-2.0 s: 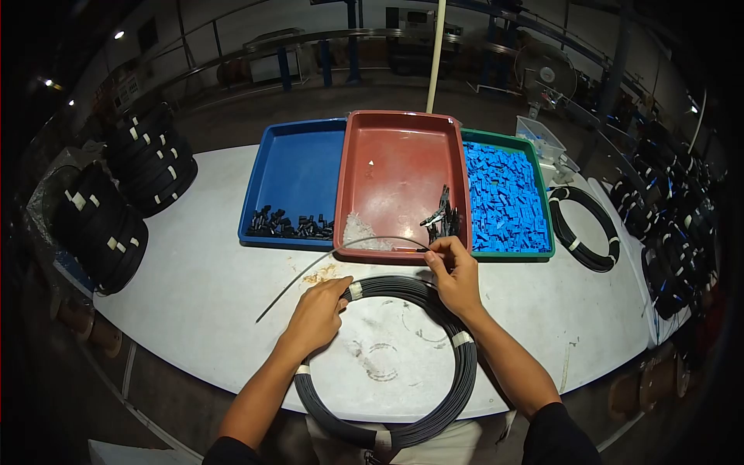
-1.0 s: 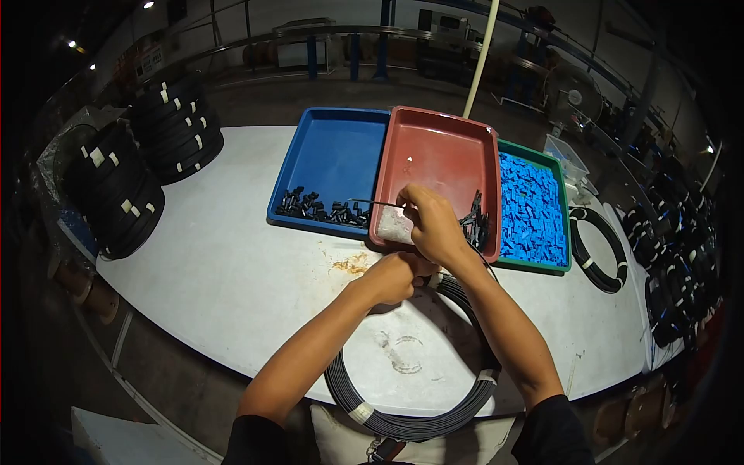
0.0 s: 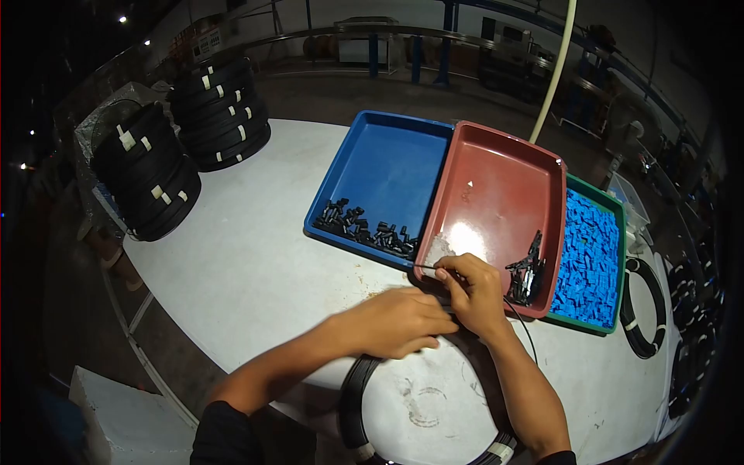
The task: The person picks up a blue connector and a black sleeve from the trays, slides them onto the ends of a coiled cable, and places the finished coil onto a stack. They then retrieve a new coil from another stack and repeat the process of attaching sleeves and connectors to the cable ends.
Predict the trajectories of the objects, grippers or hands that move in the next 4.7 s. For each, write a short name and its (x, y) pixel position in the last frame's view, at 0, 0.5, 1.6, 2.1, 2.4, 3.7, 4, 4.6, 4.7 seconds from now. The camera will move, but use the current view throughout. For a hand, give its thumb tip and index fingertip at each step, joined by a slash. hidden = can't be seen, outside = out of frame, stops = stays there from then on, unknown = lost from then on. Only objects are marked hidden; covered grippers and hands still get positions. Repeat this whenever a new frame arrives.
coiled black cable with white tape: (428, 402) (426, 390) (424, 390) (428, 395) (437, 402) (466, 414) stops
small black sleeve: hidden hidden hidden (372, 214) (415, 243) (494, 320) (493, 322) (494, 328) (494, 328)
left hand: (436, 346)/(443, 329) (332, 226)/(335, 222) (357, 213)/(359, 207) (368, 215)/(369, 210) (412, 247)/(411, 236) (491, 325)/(494, 315) (489, 326)/(492, 316) (488, 332)/(493, 323) (490, 333)/(494, 323)
right hand: (441, 271)/(442, 267) (421, 282)/(421, 276) (417, 288)/(419, 283) (423, 286)/(422, 277) (425, 306)/(424, 298) (522, 330)/(522, 330) (522, 334)/(524, 334) stops

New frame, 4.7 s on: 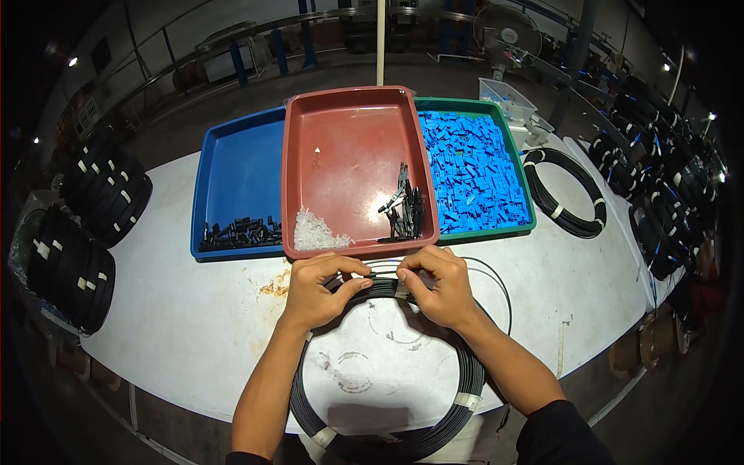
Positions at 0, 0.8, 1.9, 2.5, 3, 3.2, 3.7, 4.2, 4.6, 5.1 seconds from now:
coiled black cable with white tape: (387, 370) (385, 370) (386, 370) (384, 371) (386, 372) (385, 371) (369, 375) (358, 366) (344, 355) (340, 353)
small black sleeve: (370, 274) (372, 281) (375, 286) (380, 289) (382, 292) (357, 279) (248, 237) hidden hidden hidden
left hand: (368, 281)/(366, 270) (370, 287)/(368, 277) (371, 292)/(370, 282) (376, 295)/(375, 283) (378, 298)/(377, 288) (357, 282)/(354, 273) (245, 242)/(244, 233) (212, 224)/(216, 215) (226, 226)/(229, 217) (226, 232)/(226, 219)
right hand: (404, 274)/(405, 273) (402, 281)/(404, 277) (400, 285)/(401, 284) (394, 291)/(393, 286) (396, 293)/(398, 290) (424, 270)/(424, 269) (398, 278)/(377, 268) (353, 276)/(321, 263) (338, 279)/(329, 271) (337, 282)/(329, 273)

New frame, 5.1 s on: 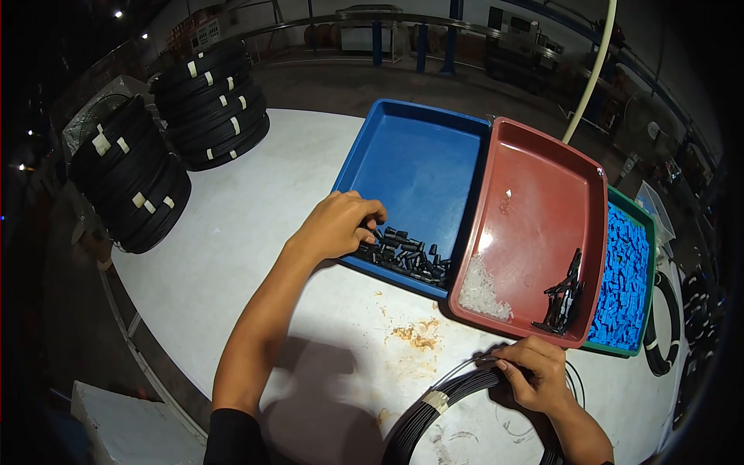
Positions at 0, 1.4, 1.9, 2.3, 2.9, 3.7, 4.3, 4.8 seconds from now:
coiled black cable with white tape: (471, 439) (494, 464) (513, 464) (510, 462) (511, 462) outside (513, 457) (518, 445)
small black sleeve: (372, 226) (554, 349) (548, 370) (550, 380) (553, 385) (550, 385) hidden hidden
left hand: (371, 237)/(377, 221) (553, 357)/(555, 341) (545, 377)/(548, 363) (545, 383)/(547, 372) (542, 388)/(548, 381) (544, 388)/(550, 377) (553, 319)/(564, 298) (552, 309)/(557, 300)
right hand: (499, 364)/(497, 354) (573, 365)/(573, 356) (570, 387)/(575, 379) (565, 392)/(570, 384) (554, 394)/(562, 383) (553, 397)/(555, 388) stops

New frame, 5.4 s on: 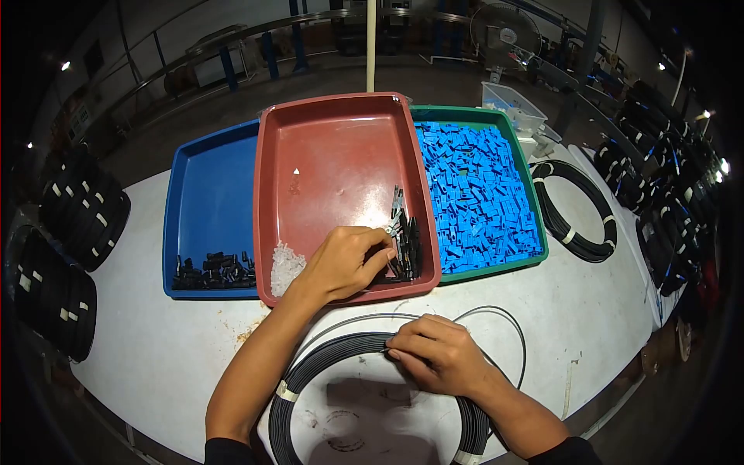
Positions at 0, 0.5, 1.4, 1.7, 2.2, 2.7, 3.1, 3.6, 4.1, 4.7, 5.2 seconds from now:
coiled black cable with white tape: (378, 413) (382, 433) (378, 442) stops
long black connector body: (389, 243) (370, 285) (355, 342) (347, 347) (352, 358) (352, 358) (352, 358) (353, 361) stops
left hand: (390, 253)/(387, 248) (372, 300)/(369, 269) (367, 349)/(358, 331) (362, 352)/(353, 319) (367, 365)/(361, 323) (368, 365)/(361, 327) (370, 362)/(362, 332) (372, 368)/(359, 345) (374, 365)/(373, 351) stops
right hand: (396, 354)/(393, 348) (400, 355)/(392, 347) (390, 366)/(384, 357) (395, 365)/(387, 354) (395, 360)/(388, 350) (393, 363)/(387, 353) (392, 365)/(388, 355) (392, 372)/(390, 361) (392, 365)/(395, 356) (391, 369)/(387, 356) (406, 363)/(398, 353)

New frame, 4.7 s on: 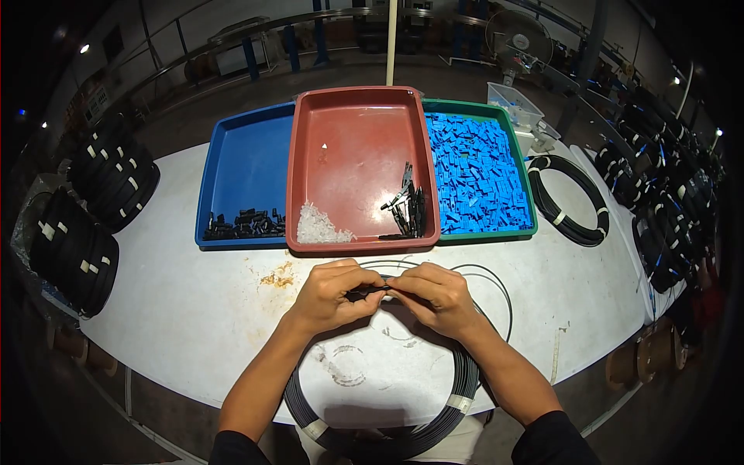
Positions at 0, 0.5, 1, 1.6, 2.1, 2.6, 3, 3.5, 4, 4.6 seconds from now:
left hand: (382, 293)/(380, 281) (381, 294)/(380, 280) (385, 292)/(384, 279) (386, 302)/(389, 292) (387, 295)/(387, 285) (386, 300)/(386, 291) (384, 296)/(384, 287) (385, 300)/(390, 287) stops
right hand: (394, 298)/(392, 282) (407, 293)/(401, 278) (402, 292)/(400, 277) (405, 302)/(402, 290) (401, 299)/(404, 295) (402, 300)/(405, 295) (402, 296)/(400, 292) (399, 300)/(401, 290) (410, 299)/(407, 294) (405, 299)/(404, 290)

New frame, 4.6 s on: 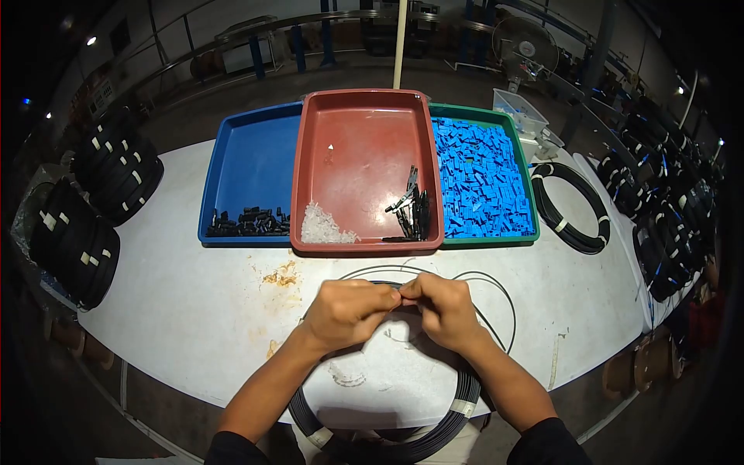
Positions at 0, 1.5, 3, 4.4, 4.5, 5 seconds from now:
left hand: (393, 301)/(395, 291) (390, 303)/(392, 294) (391, 301)/(393, 296) (391, 313)/(392, 306) (394, 314)/(393, 311) (392, 300)/(391, 301)

